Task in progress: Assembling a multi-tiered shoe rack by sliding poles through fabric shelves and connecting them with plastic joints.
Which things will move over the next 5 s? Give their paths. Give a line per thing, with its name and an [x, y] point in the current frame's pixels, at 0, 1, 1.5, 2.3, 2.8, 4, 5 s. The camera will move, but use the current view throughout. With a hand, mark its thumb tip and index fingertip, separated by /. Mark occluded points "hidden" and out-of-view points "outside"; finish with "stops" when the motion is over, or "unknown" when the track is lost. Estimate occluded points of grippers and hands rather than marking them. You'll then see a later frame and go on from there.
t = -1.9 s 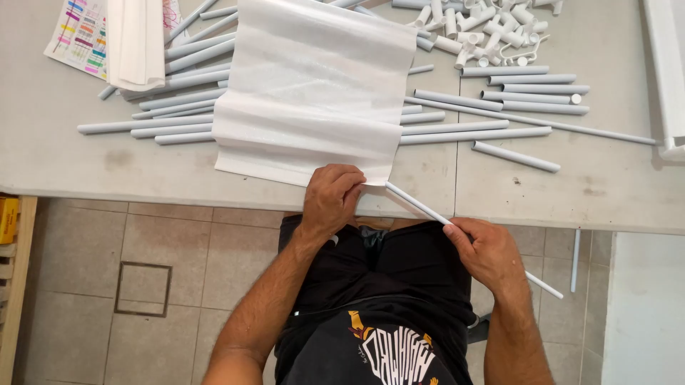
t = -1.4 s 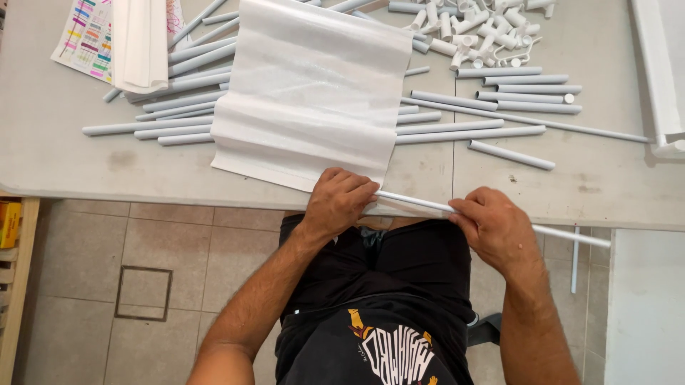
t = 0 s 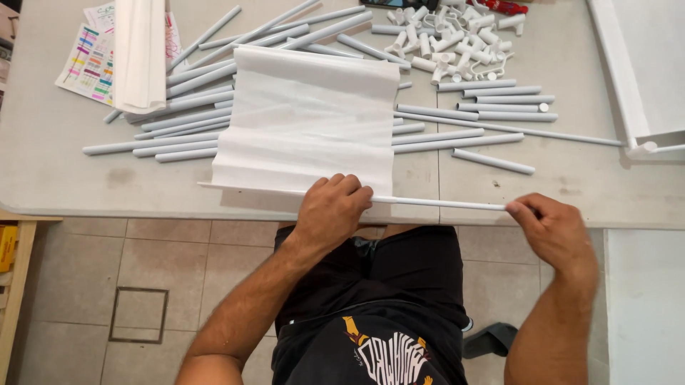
white fabric shelf sheet: [310, 123] [318, 132] stops
thin white pole: [391, 200] [326, 215] [325, 217] [323, 208] [324, 209] [316, 205] [320, 205]
white plastic corner connector: hidden hidden [466, 68] [477, 196] [443, 212] [410, 208] [425, 211]
left hand: [368, 199]/[359, 202] [382, 213]/[381, 214] [383, 218]/[383, 213] [376, 203]/[375, 210] [375, 209]/[375, 212] stops
right hand: [510, 204]/[509, 211] [439, 192]/[444, 183] [465, 72]/[464, 62] [487, 201]/[486, 181] [452, 221]/[450, 199] [420, 214]/[414, 198] [430, 208]/[419, 206]

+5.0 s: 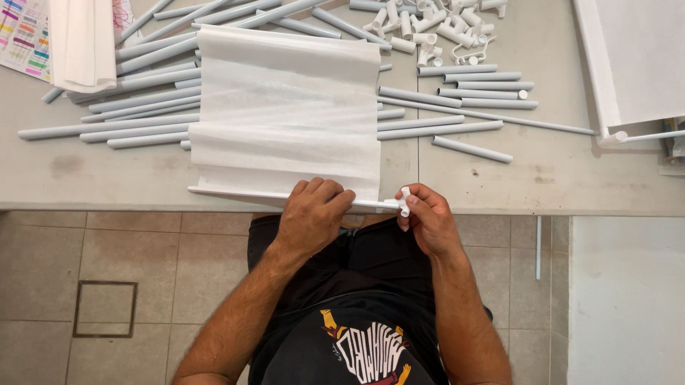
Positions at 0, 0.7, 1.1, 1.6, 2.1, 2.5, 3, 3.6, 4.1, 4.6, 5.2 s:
thin white pole: [293, 197] [295, 195] [290, 195] [294, 197] [277, 192] [285, 195] [274, 194] [291, 194] [284, 195] stops
white plastic corner connector: [402, 201] [415, 199] [413, 200] [416, 198] [406, 199] [410, 200] [406, 201] [419, 196] [418, 199] [413, 193] [410, 194]
left hand: [349, 200]/[350, 201] [356, 200]/[350, 198] [356, 201]/[351, 199] [358, 201]/[347, 204] [361, 198]/[354, 198] [363, 198]/[357, 200] [365, 200]/[359, 199] [367, 200]/[357, 197] [379, 205]/[364, 204] [377, 196]/[363, 200] [374, 195]/[360, 200]
right hand: [408, 198]/[397, 196] [409, 193]/[407, 202] [408, 194]/[407, 205] [404, 192]/[405, 201] [405, 182]/[396, 193] [415, 182]/[403, 192] [408, 178]/[399, 197] [401, 189]/[415, 195] [407, 185]/[412, 196] [435, 175]/[407, 185] [424, 172]/[404, 186]

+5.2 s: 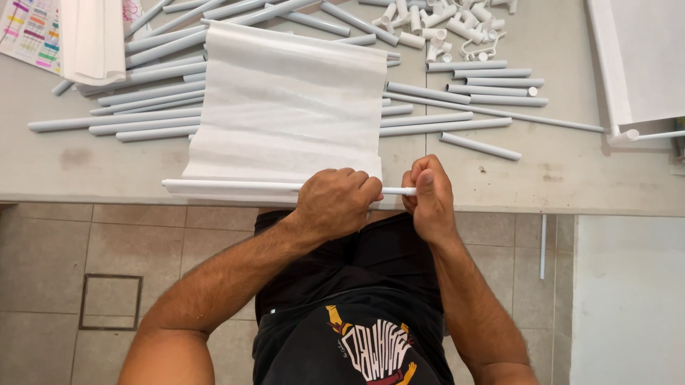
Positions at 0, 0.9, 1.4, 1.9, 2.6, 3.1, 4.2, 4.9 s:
white fabric shelf sheet: [291, 113] [293, 110] [296, 105] [308, 141] [311, 158] [314, 152] stops
thin white pole: [287, 186] [282, 178] [292, 173] [322, 235] [326, 240] [336, 224] stops
white plastic corner connector: [416, 189] [413, 179] [433, 178] [434, 232] [420, 242] [426, 222] stops
white plastic corner connector: hidden hidden hidden hidden hidden hidden [417, 38] [428, 185]
left hand: [380, 190]/[366, 194] [381, 184]/[370, 186] [381, 186]/[377, 170] [352, 232]/[358, 233] [349, 248]/[350, 243] [372, 58]/[374, 47] [400, 29]/[416, 23] [385, 89]/[390, 75]
right hand: [432, 167]/[410, 181] [437, 165]/[410, 168] [415, 175]/[428, 171] [410, 246]/[421, 224] [422, 256]/[419, 225] [427, 238]/[426, 212] [438, 199]/[441, 190] [426, 184]/[425, 174]

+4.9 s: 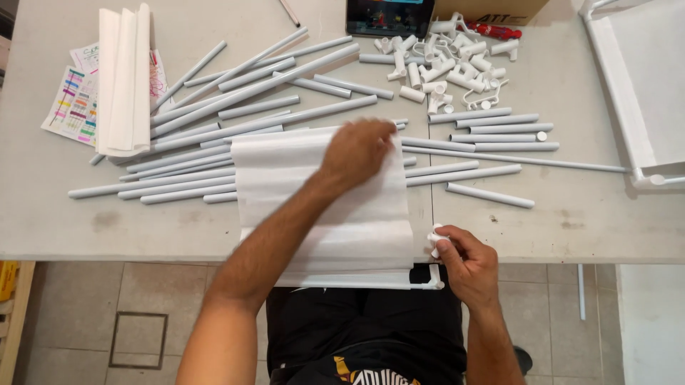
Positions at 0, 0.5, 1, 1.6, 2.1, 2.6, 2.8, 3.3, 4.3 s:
white fabric shelf sheet: [323, 209] [324, 207] [335, 212] [337, 225] [333, 225] [331, 226] [329, 228] stops
thin white pole: [316, 132] [318, 135] [348, 147] [357, 174] [355, 174] [356, 177] [353, 178] [344, 182] [337, 181]
white plastic corner connector: [438, 241] [464, 229] [490, 212] [483, 184] [494, 188] [480, 188] [476, 188] [474, 192] [466, 201]
left hand: [390, 145]/[395, 132] [367, 130]/[371, 122] [400, 145]/[396, 147] [411, 180]/[407, 176] [401, 178]/[396, 179] [396, 176]/[393, 183] [393, 174]/[389, 182] [386, 178]/[391, 182] [387, 184]/[391, 193]
right hand: [436, 240]/[435, 229] [437, 249]/[467, 219] [481, 213]/[477, 197] [461, 181]/[470, 173] [474, 175]/[484, 173] [461, 186]/[461, 178] [457, 185]/[459, 180] [453, 186]/[456, 181] [441, 193]/[448, 189]

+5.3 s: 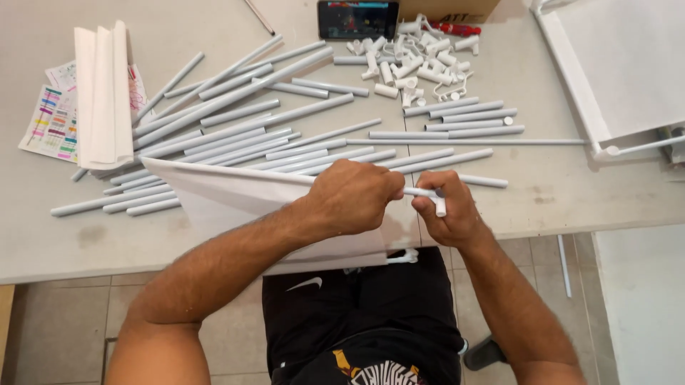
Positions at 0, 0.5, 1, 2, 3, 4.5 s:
white fabric shelf sheet: [289, 219] [275, 218] [274, 230] [225, 248] [359, 223] [348, 285]
thin white pole: [323, 265] [323, 265] [323, 265] [323, 265] [497, 201] [488, 278]
thin white pole: [287, 178] [275, 176] [281, 184] [129, 134] [216, 214] [186, 283]
white plastic corner connector: [409, 256] [409, 256] [409, 256] [409, 256] [546, 80] [571, 184]
white plastic corner connector: [437, 200] [436, 197] [441, 203] hidden [149, 68] [116, 177]
left hand: [393, 189]/[386, 201] [381, 191]/[385, 193] [334, 195]/[321, 195] [195, 134]/[163, 155] [225, 204]/[222, 194] [205, 267]/[63, 208]
right hand: [415, 200]/[421, 191] [418, 193]/[420, 186] [422, 203]/[428, 188] [369, 312]/[365, 269] [477, 218]/[474, 212] [498, 241]/[588, 171]

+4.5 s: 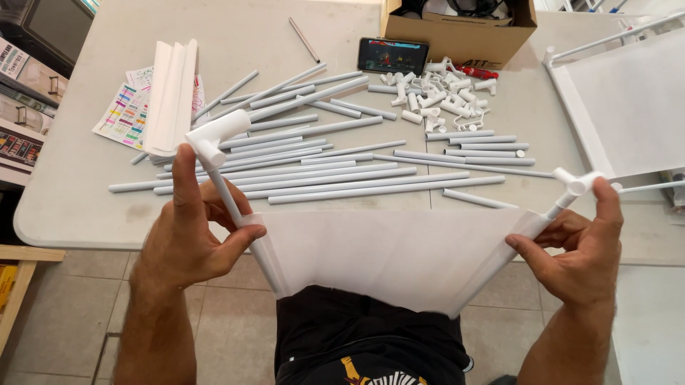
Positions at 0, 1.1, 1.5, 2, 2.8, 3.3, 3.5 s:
white fabric shelf sheet: [380, 257] [376, 265] [382, 254] [381, 262] [380, 268] [385, 270] [391, 272]
thin white pole: [505, 257] [496, 275] [488, 278] [493, 273] [505, 269] [511, 281] [503, 280]
thin white pole: [248, 233] [253, 244] [259, 237] [250, 244] [259, 252] stops
white plastic corner connector: [578, 184] [554, 211] [555, 203] [559, 203] [548, 199] [542, 194] [538, 182]
white plastic corner connector: [214, 137] [233, 147] [235, 136] [232, 157] [236, 172] [241, 163] [254, 153]
left hand: [259, 229]/[182, 149] [263, 217]/[193, 128] [261, 198]/[228, 128] [262, 189]/[222, 155] [257, 226]/[228, 166] [262, 214]/[237, 155] [269, 201]/[250, 142]
right hand: [512, 242]/[593, 181] [513, 259]/[560, 199] [514, 253]/[563, 191] [517, 251]/[569, 190] [513, 246]/[550, 189] [526, 245]/[547, 183] [527, 237]/[549, 171]

